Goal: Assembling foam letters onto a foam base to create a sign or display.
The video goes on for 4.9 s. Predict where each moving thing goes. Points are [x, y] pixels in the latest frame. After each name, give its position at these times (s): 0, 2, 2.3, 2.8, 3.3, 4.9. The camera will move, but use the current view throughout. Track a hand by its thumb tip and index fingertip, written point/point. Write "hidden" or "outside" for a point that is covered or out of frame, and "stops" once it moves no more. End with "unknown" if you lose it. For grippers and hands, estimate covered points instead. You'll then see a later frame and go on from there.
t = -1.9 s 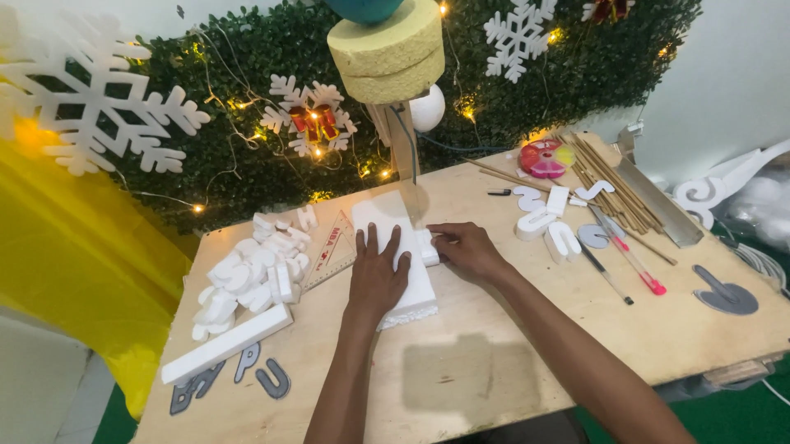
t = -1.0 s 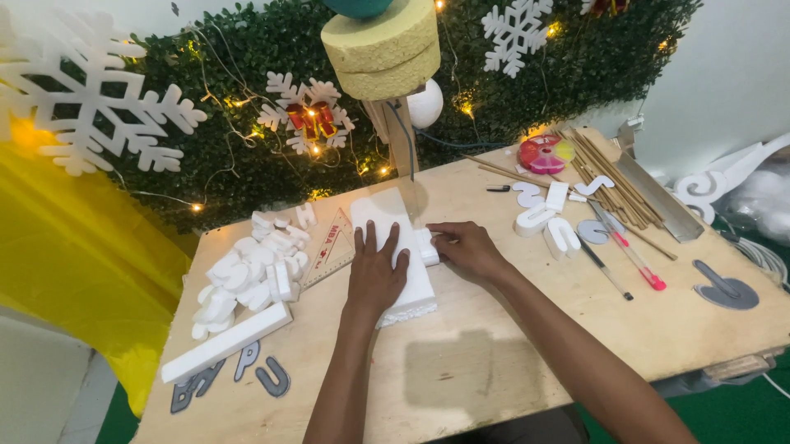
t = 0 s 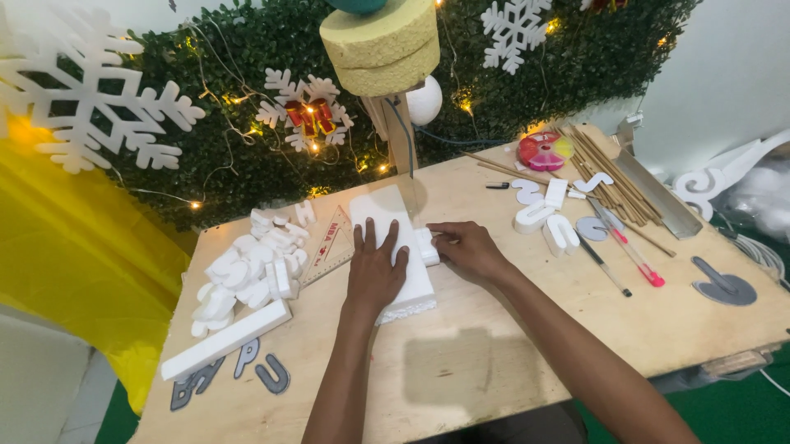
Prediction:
white foam letter U: [427, 245] [429, 250] [429, 250] [429, 252] [431, 254] [371, 274]
right hand: [437, 245]/[427, 229] [436, 250]/[427, 233] [438, 250]/[430, 233] [441, 252]/[431, 235] [441, 253]/[431, 235] [367, 307]/[358, 247]

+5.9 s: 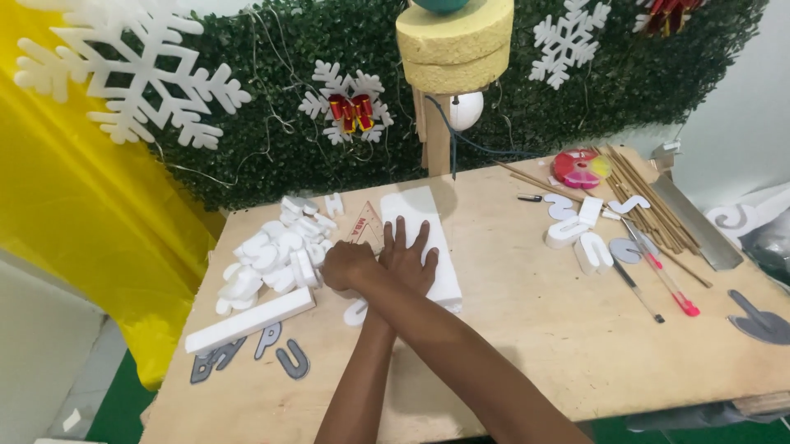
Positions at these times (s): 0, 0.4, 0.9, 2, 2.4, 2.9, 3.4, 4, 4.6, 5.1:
white foam letter U: [565, 232] [565, 232] [565, 232] [565, 232] [561, 235] [511, 218] [489, 220] [453, 220] [452, 225] [451, 226]
clear triangular ruler with red lettering: [364, 232] [364, 232] [350, 239] [346, 246] stops
right hand: [324, 272]/[338, 272] [331, 277]/[340, 274] [328, 284]/[323, 261] [597, 236]/[602, 212] [562, 242]/[560, 219] [518, 231]/[509, 203] [501, 225]/[494, 211] [462, 220]/[457, 202] [462, 221]/[452, 209] [459, 223]/[451, 211]

